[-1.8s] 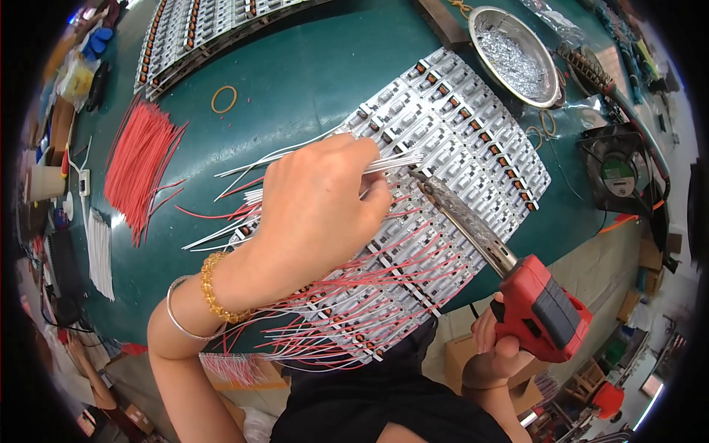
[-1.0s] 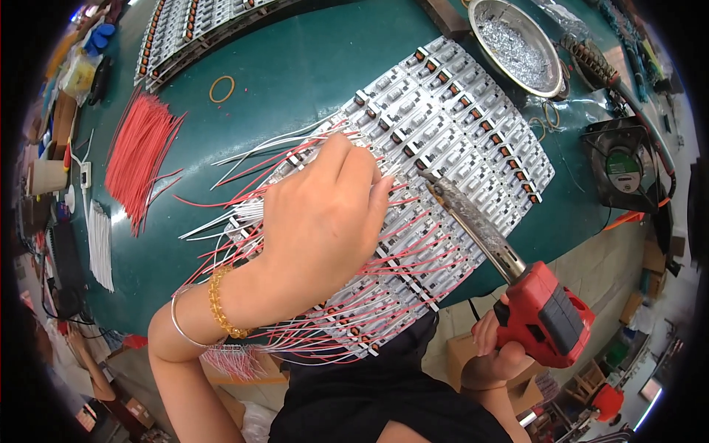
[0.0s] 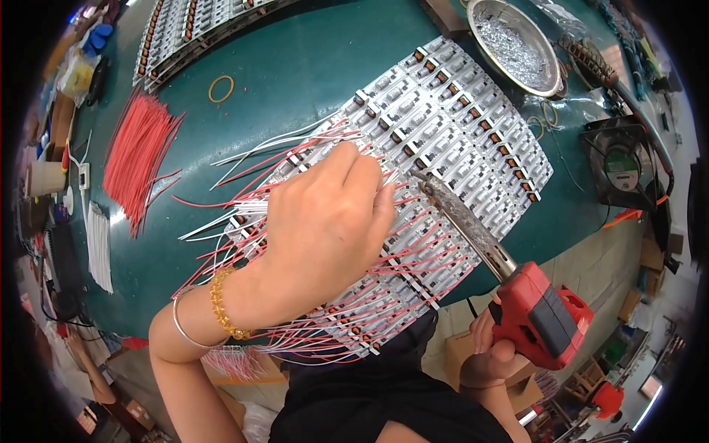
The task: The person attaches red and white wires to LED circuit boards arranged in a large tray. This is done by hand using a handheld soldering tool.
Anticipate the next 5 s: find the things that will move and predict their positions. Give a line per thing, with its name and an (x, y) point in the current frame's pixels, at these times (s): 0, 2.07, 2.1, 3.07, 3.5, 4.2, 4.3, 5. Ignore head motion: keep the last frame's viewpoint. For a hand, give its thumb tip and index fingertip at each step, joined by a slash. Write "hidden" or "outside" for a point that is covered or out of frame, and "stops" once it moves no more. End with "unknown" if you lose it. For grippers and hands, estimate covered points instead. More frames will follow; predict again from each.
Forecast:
red soldering gun: (524, 288) (524, 296) (524, 294) (532, 301) (540, 304) (527, 311) stops
bunch of white wires: (383, 182) (385, 198) (386, 196) (392, 197) (394, 204) (399, 207) (395, 207) (393, 207)
left hand: (386, 193)/(365, 194) (390, 200)/(378, 193) (390, 199)/(379, 194) (381, 201)/(374, 196) (402, 201)/(390, 204) (385, 208)/(382, 206) stops
right hand: (491, 358)/(494, 298) (508, 362)/(495, 297) (508, 360)/(494, 302) (500, 364)/(504, 296) (518, 366)/(504, 295) (486, 367)/(493, 327) (495, 367)/(492, 327) (498, 370)/(498, 328)

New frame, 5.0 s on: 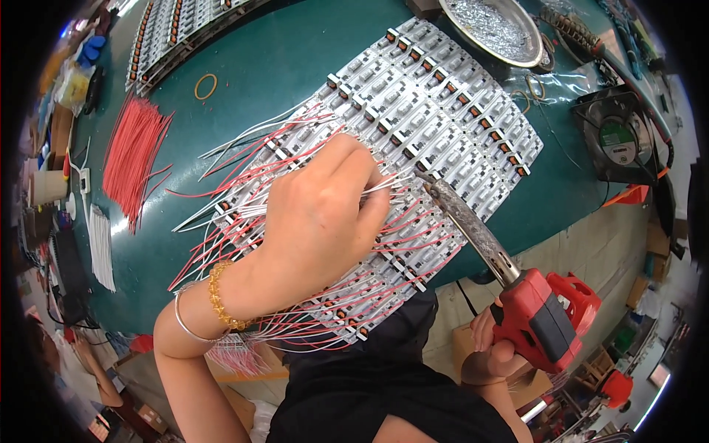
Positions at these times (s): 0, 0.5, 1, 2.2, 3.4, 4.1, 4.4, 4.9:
red soldering gun: (525, 295) (540, 300) (517, 299) (519, 306) (528, 318) (533, 321) (513, 311) (533, 317)
bunch of white wires: (374, 187) (378, 195) (399, 202) (398, 212) (411, 219) stops
left hand: (366, 189)/(360, 187) (390, 196)/(381, 197) (390, 204)/(385, 199) (394, 213)/(389, 208) (407, 223)/(403, 214) (408, 222)/(404, 211) (404, 221)/(401, 212) (403, 219)/(400, 217)
right hand: (496, 358)/(498, 313) (515, 364)/(504, 286) (493, 357)/(493, 332) (504, 364)/(495, 332) (510, 376)/(503, 333) (509, 371)/(495, 348) (481, 361)/(486, 330) (510, 373)/(500, 319)

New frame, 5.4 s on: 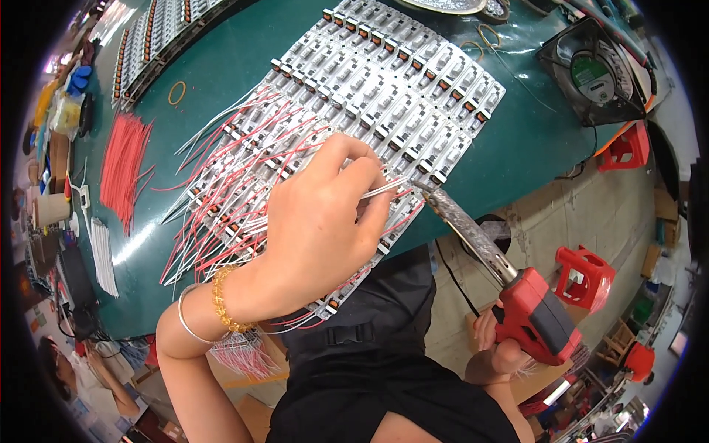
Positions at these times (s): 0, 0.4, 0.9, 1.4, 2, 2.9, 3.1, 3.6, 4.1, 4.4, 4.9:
red soldering gun: (524, 292) (528, 294) (522, 297) (636, 236) (598, 263) (542, 311) (536, 305) (546, 296) (579, 216) (544, 71) (465, 49)
bunch of white wires: (374, 192) (391, 193) (392, 191) (406, 190) (347, 173) hidden hidden hidden hidden hidden hidden
left hand: (381, 190)/(373, 191) (385, 196)/(378, 191) (384, 195)/(379, 189) (399, 200)/(388, 190) (346, 189)/(341, 188) (389, 207)/(383, 208) (395, 207)/(388, 207) (393, 208)/(397, 204) (286, 76)/(276, 74) (313, 39)/(304, 47) (316, 43)/(307, 47)
right hand: (511, 356)/(497, 313) (488, 355)/(492, 317) (489, 353)/(495, 313) (577, 280)/(586, 212) (577, 339)/(552, 256) (496, 357)/(498, 331) (516, 363)/(501, 337) (524, 358)/(505, 287) (556, 300)/(545, 209) (567, 147)/(530, 112) (479, 119)/(479, 93)

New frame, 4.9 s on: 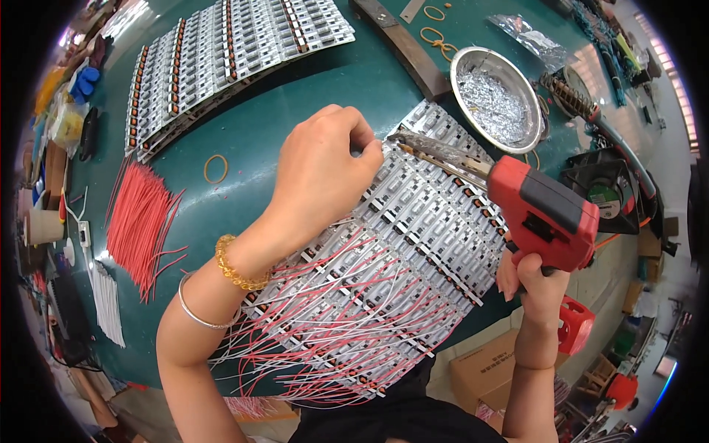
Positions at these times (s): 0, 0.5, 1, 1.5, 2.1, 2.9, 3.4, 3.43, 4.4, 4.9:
red soldering gun: (512, 184) (537, 187) (564, 184) (567, 167) (683, 188) (555, 201) (523, 196) (522, 197) (656, 219) (610, 223)
bunch of white wires: hidden hidden hidden hidden (134, 284) (353, 139) (367, 146) (367, 146) (369, 144) (368, 136)
left hand: (373, 146)/(361, 145) (371, 144)/(359, 145) (360, 160)/(346, 154) (240, 217)/(228, 190) (118, 269)/(118, 272) (374, 147)/(354, 152) (381, 150)/(359, 155) (381, 149)/(359, 157) (374, 151)/(354, 155) (380, 132)/(355, 140)
right hand: (514, 262)/(511, 221) (545, 268)/(526, 217) (581, 245)/(540, 214) (579, 227)/(547, 191) (666, 235)/(656, 188) (564, 285)/(534, 219) (540, 269)/(515, 241) (536, 272)/(516, 247) (620, 266)/(605, 203) (601, 290)/(574, 226)

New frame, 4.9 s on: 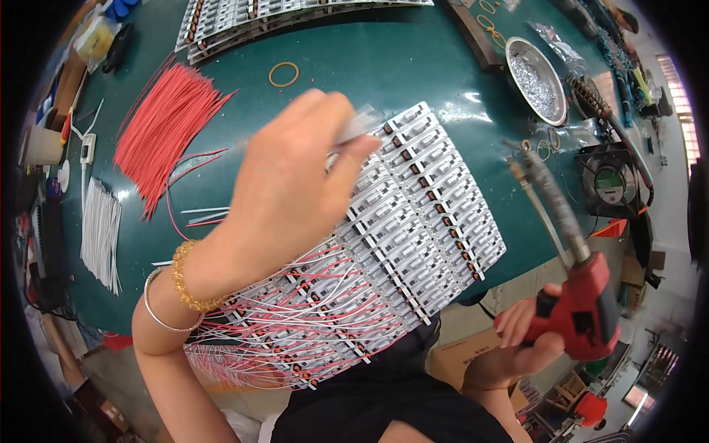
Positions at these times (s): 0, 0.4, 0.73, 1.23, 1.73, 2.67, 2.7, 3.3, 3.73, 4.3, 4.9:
red soldering gun: (587, 278) (512, 257) (501, 265) (505, 261) (499, 258) (514, 276) (511, 276) (515, 277) (500, 276) (527, 285) (519, 293)
bunch of white wires: (347, 135) (369, 159) (369, 161) (365, 159) (366, 161) (364, 166) (365, 166) (375, 173) (376, 172) (356, 174) (373, 178)
left hand: (360, 133)/(333, 136) (367, 167)/(348, 165) (367, 167)/(351, 165) (367, 167)/(349, 165) (366, 166)/(352, 164) (371, 174)/(359, 167) (371, 175)/(359, 167) (374, 179)/(364, 170) (374, 178)/(363, 170) (351, 158)/(350, 149) (381, 185)/(367, 181)
right hand: (559, 345)/(549, 272) (498, 333)/(489, 275) (463, 324)/(468, 287) (473, 337)/(485, 280) (469, 334)/(483, 279) (500, 345)/(484, 284) (488, 343)/(485, 287) (488, 347)/(491, 290) (471, 346)/(482, 290) (514, 354)/(494, 283) (504, 356)/(486, 287)

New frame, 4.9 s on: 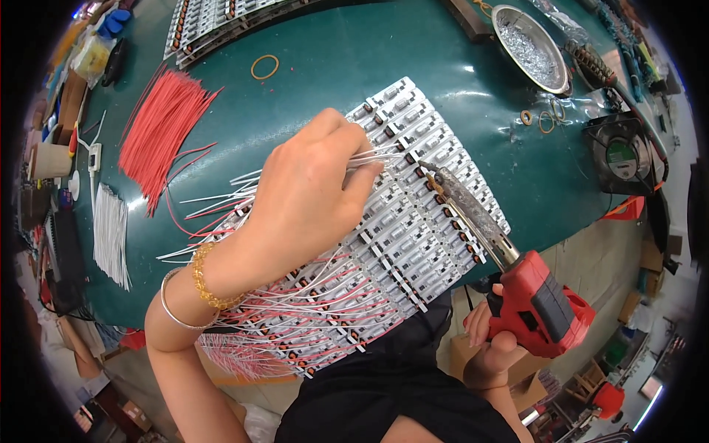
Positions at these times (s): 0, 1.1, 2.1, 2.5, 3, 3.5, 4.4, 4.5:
red soldering gun: (525, 277) (513, 271) (517, 278) (524, 287) (532, 287) (519, 295) (518, 292) (526, 291)
bunch of white wires: (359, 159) (375, 168) (381, 184) (384, 185) (352, 174) (387, 190) stops
left hand: (368, 166)/(353, 162) (367, 180)/(353, 168) (380, 186)/(369, 180) (377, 188)/(367, 182) (345, 172)/(341, 169) (384, 199)/(374, 188) stops
right hand: (507, 347)/(491, 272) (471, 342)/(489, 279) (503, 347)/(491, 290) (510, 351)/(497, 290) (516, 352)/(499, 286) (498, 356)/(489, 311) (488, 344)/(480, 304) (496, 347)/(485, 298)

